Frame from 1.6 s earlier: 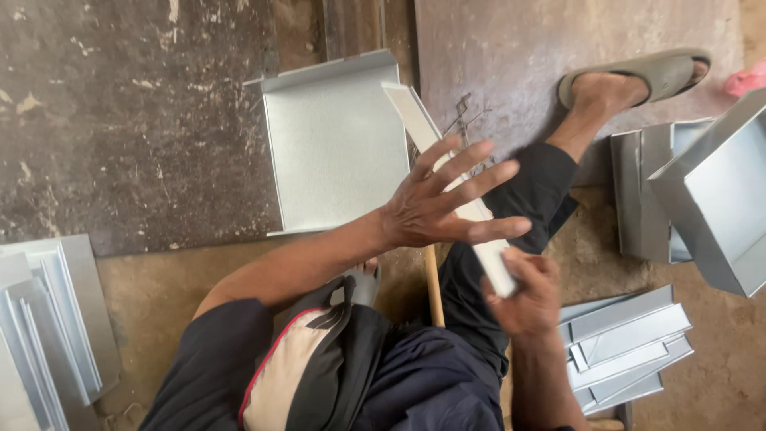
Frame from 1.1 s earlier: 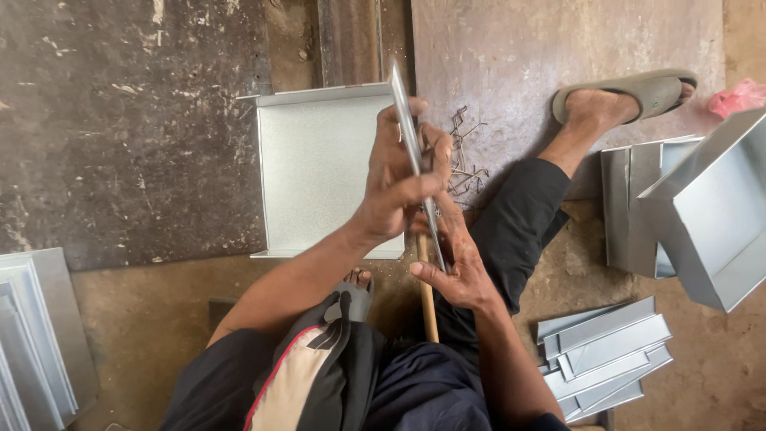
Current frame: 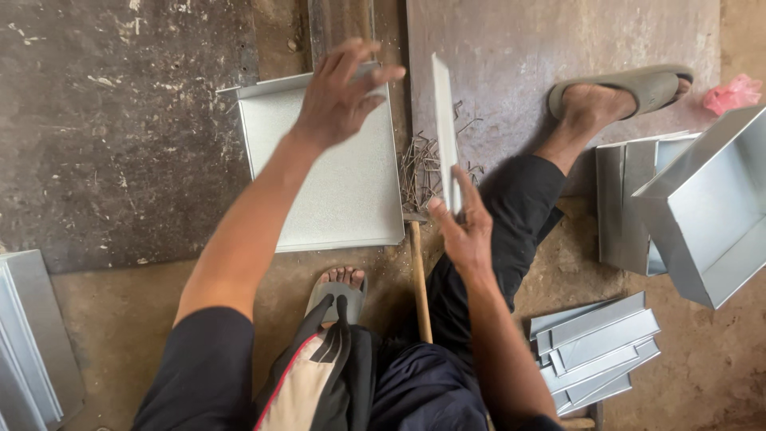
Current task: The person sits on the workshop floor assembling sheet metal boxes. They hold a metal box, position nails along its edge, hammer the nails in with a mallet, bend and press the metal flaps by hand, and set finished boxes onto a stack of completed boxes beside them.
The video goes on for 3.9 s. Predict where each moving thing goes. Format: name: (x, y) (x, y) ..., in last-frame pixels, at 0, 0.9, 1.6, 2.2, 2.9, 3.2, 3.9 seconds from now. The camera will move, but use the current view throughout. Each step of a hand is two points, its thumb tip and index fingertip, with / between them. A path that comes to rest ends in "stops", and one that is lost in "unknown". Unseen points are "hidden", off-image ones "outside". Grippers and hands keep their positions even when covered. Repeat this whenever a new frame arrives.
narrow sheet metal side panel: (446, 134) (403, 160) (401, 157) (384, 158) (384, 150) (390, 170) (392, 175)
left hand: (390, 102)/(399, 78) (401, 108)/(383, 78) (400, 97)/(386, 70) (393, 76)/(378, 61) (388, 228)/(358, 181) (395, 219)/(366, 174) (394, 214)/(369, 172)
right hand: (432, 199)/(460, 164) (392, 223)/(416, 187) (378, 222)/(402, 209) (367, 199)/(382, 175) (389, 173)/(378, 174) (414, 226)/(412, 219) (404, 261)/(410, 243)

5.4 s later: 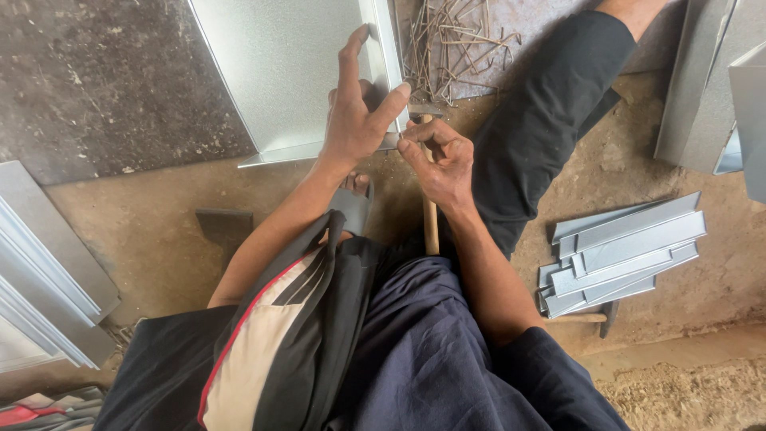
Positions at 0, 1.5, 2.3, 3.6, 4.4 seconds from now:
open sheet metal box: (293, 60) (280, 56) (283, 44) (293, 40) (285, 44)
narrow sheet metal side panel: (385, 48) (369, 33) (376, 20) (383, 51) (385, 26)
wooden-handled hammer: (430, 215) (430, 215) (430, 215) (430, 215) (430, 174)
left hand: (402, 93)/(362, 29) (402, 87)/(353, 22) (409, 94)/(363, 19) (383, 118)/(376, 119) (364, 32)/outside
right hand: (401, 142)/(405, 141) (401, 136)/(421, 117) (402, 133)/(404, 125) (392, 148)/(392, 129) (419, 145)/(436, 118)

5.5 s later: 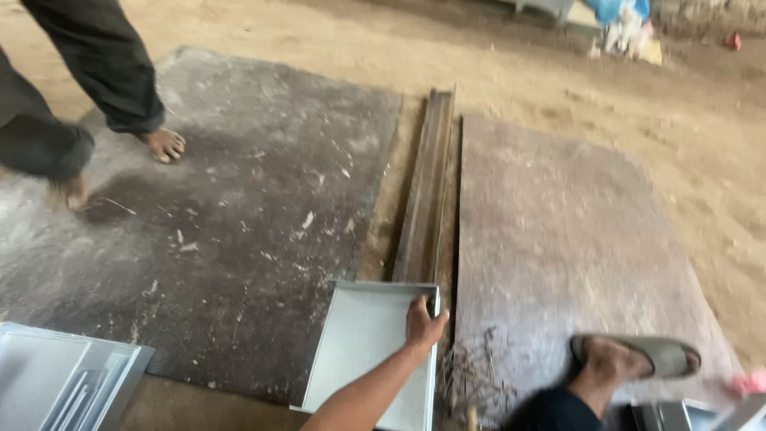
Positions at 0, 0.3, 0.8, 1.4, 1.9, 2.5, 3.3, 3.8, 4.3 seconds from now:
narrow sheet metal side panel: (433, 359) (435, 365) (430, 377) (432, 367) (431, 372) (429, 377) (433, 356) stops
wooden-handled hammer: (472, 418) (488, 338) (475, 304) outside outside outside outside outside outside
left hand: (453, 298)/(430, 281) (445, 319)/(439, 304) (438, 333)/(434, 315) (439, 326)/(430, 305) (427, 370)/(415, 347) (432, 419)/(431, 378) (296, 396)/(315, 388) outside (313, 427)/(322, 427)
right hand: (462, 419)/(478, 394) (485, 359)/(493, 333) (478, 322)/(474, 298) outside/(464, 415) outside outside outside outside outside/(450, 422)

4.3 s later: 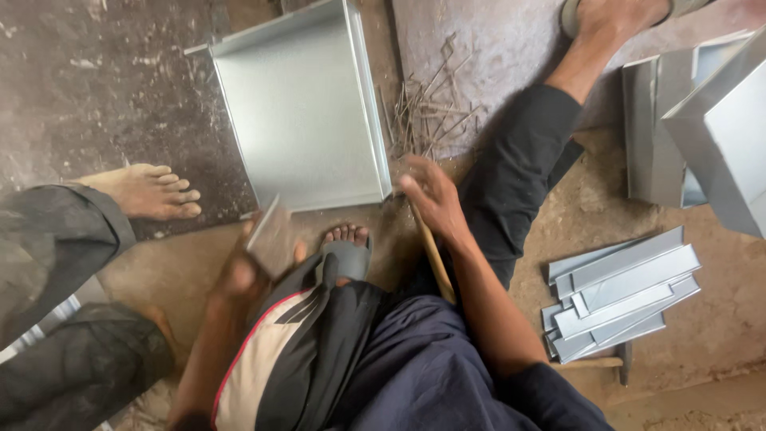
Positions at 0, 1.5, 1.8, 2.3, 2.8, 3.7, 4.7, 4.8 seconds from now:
open sheet metal box: (302, 110) (297, 118) (295, 121) (304, 145) (315, 160) (311, 157) (311, 150) (311, 150)
narrow sheet metal side panel: (369, 96) (367, 112) (364, 112) (372, 138) (375, 139) (374, 142) (376, 133) (376, 133)
wooden-handled hammer: (431, 249) (514, 174) (446, 197) (429, 241) (429, 241) (432, 142) (430, 231) (430, 239)
wide dark steel chisel: (266, 239) (334, 165) (330, 166) (336, 193) (311, 92) (312, 102) (189, 222) (181, 265)
left hand: (267, 230)/(282, 219) (356, 160)/(363, 124) (355, 164)/(363, 129) (369, 218)/(365, 157) (350, 115)/(347, 73) (363, 106)/(346, 99) (183, 204)/(178, 188) (187, 240)/(172, 229)
right hand: (405, 184)/(411, 162) (478, 212)/(467, 226) (440, 217)/(434, 241) (370, 138)/(386, 102) (364, 123)/(375, 84) (444, 159)/(440, 179) (418, 235)/(434, 219) (419, 225)/(433, 207)

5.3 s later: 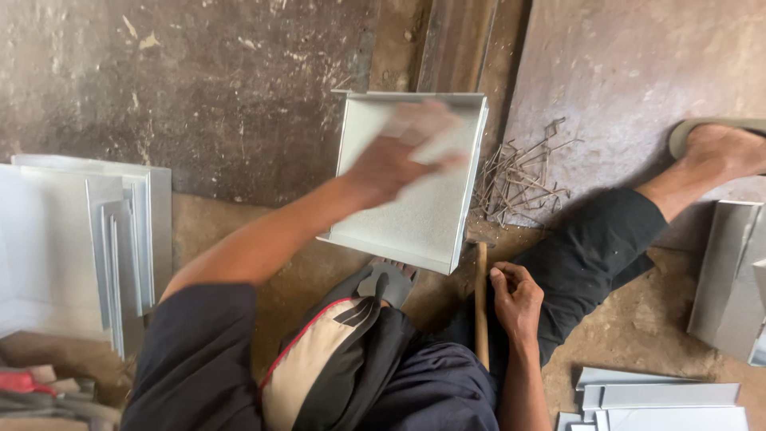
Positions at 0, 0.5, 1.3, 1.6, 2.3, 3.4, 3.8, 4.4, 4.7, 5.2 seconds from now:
open sheet metal box: (405, 186) (363, 130) (394, 151) stops
narrow sheet metal side panel: (469, 186) (385, 104) (329, 144) stops
thin bent wire nail: hidden hidden hidden hidden (527, 233) (508, 295) (500, 279) (515, 237) (507, 255) (483, 262)
left hand: (400, 162)/(443, 158) (350, 79)/(376, 71) (333, 137)/(323, 127) (314, 156)/(308, 139) (391, 168)/(397, 161) (490, 259)/(478, 255) (474, 256)/(464, 254) (459, 172)/(459, 181) (466, 179)/(459, 177) (489, 190)/(479, 181)
right hand: (496, 272)/(498, 266) (497, 272)/(494, 266) (522, 202)/(523, 196) (527, 153)/(533, 139) (522, 232)/(525, 233) (529, 329)/(533, 330) (541, 329)/(539, 315) (560, 252)/(551, 260) (549, 262)/(536, 261) (519, 269)/(506, 267)

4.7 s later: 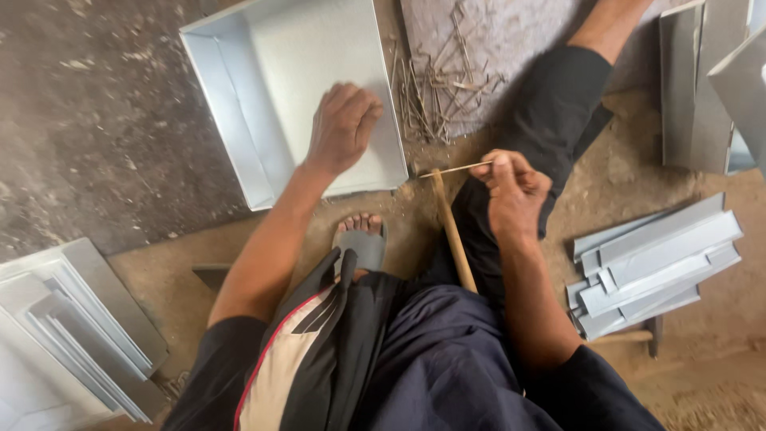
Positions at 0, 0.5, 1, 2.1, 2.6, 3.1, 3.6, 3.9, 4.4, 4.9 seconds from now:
thin bent wire nail: (457, 169) (437, 187) (436, 201) (397, 193) (395, 194) (388, 190) hidden hidden hidden hidden
thin bent wire nail: hidden (401, 109) (402, 109) (403, 105) (402, 103) (403, 103) (418, 123) (423, 114) outside outside
left hand: (380, 108)/(372, 109) (410, 109)/(396, 103) (409, 106)/(396, 102) (409, 105)/(395, 103) (409, 103)/(396, 102) (410, 104)/(396, 102) (410, 116)/(417, 124) (414, 131)/(425, 118) (392, 101)/(364, 35) (392, 107)/(363, 42)
right hand: (501, 158)/(488, 162) (474, 177)/(462, 181) (477, 203)/(467, 202) (424, 187)/(417, 180) (407, 200)/(403, 177) (394, 182)/(404, 189) (425, 128)/(420, 126) (426, 118)/(428, 106) outside outside

